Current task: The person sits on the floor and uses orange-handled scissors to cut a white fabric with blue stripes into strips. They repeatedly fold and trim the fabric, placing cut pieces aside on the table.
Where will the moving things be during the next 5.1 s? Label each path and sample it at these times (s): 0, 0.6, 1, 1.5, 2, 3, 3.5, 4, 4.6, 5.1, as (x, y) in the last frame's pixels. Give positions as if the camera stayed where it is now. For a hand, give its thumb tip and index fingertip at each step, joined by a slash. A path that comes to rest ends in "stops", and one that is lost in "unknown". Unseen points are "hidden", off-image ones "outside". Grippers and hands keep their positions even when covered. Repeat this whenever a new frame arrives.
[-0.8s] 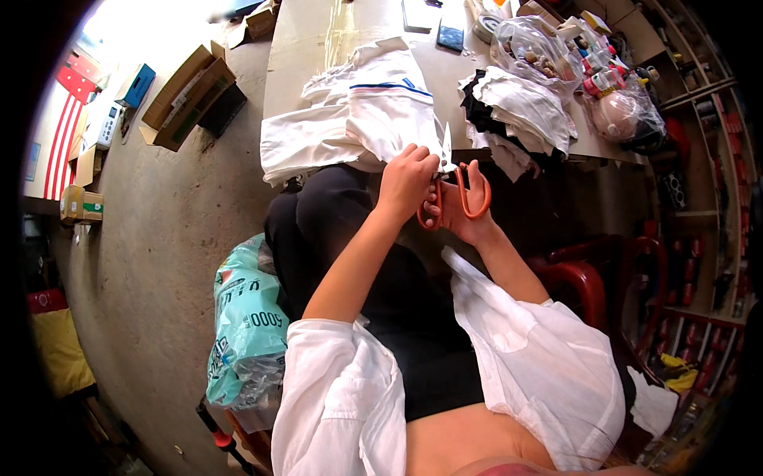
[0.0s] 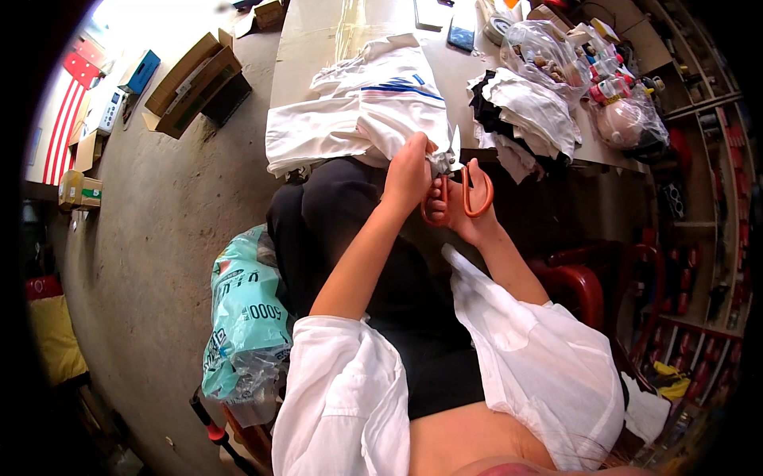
orange-handled scissors: (454, 177) (456, 179) (466, 168) (457, 180) (445, 73) (445, 138) (444, 143) (437, 156) (436, 155) (448, 147)
white fabric with blue stripes: (384, 112) (384, 113) (384, 115) (378, 114) (391, 91) (377, 101) stops
left hand: (422, 159)/(428, 148) (434, 159)/(433, 160) (444, 163)/(441, 165) (424, 148)/(428, 136) (401, 41)/(405, 34) (422, 129)/(422, 129) (417, 128)/(413, 122) (419, 126)/(425, 120) (426, 122)/(427, 119) (432, 129)/(433, 127)
right hand: (478, 160)/(443, 187) (486, 161)/(443, 186) (481, 150)/(446, 170) (479, 160)/(443, 184) (481, 56)/(421, 82) (471, 125)/(424, 135) (464, 124)/(433, 146) (464, 143)/(421, 154) (459, 144)/(417, 154) (475, 134)/(427, 144)

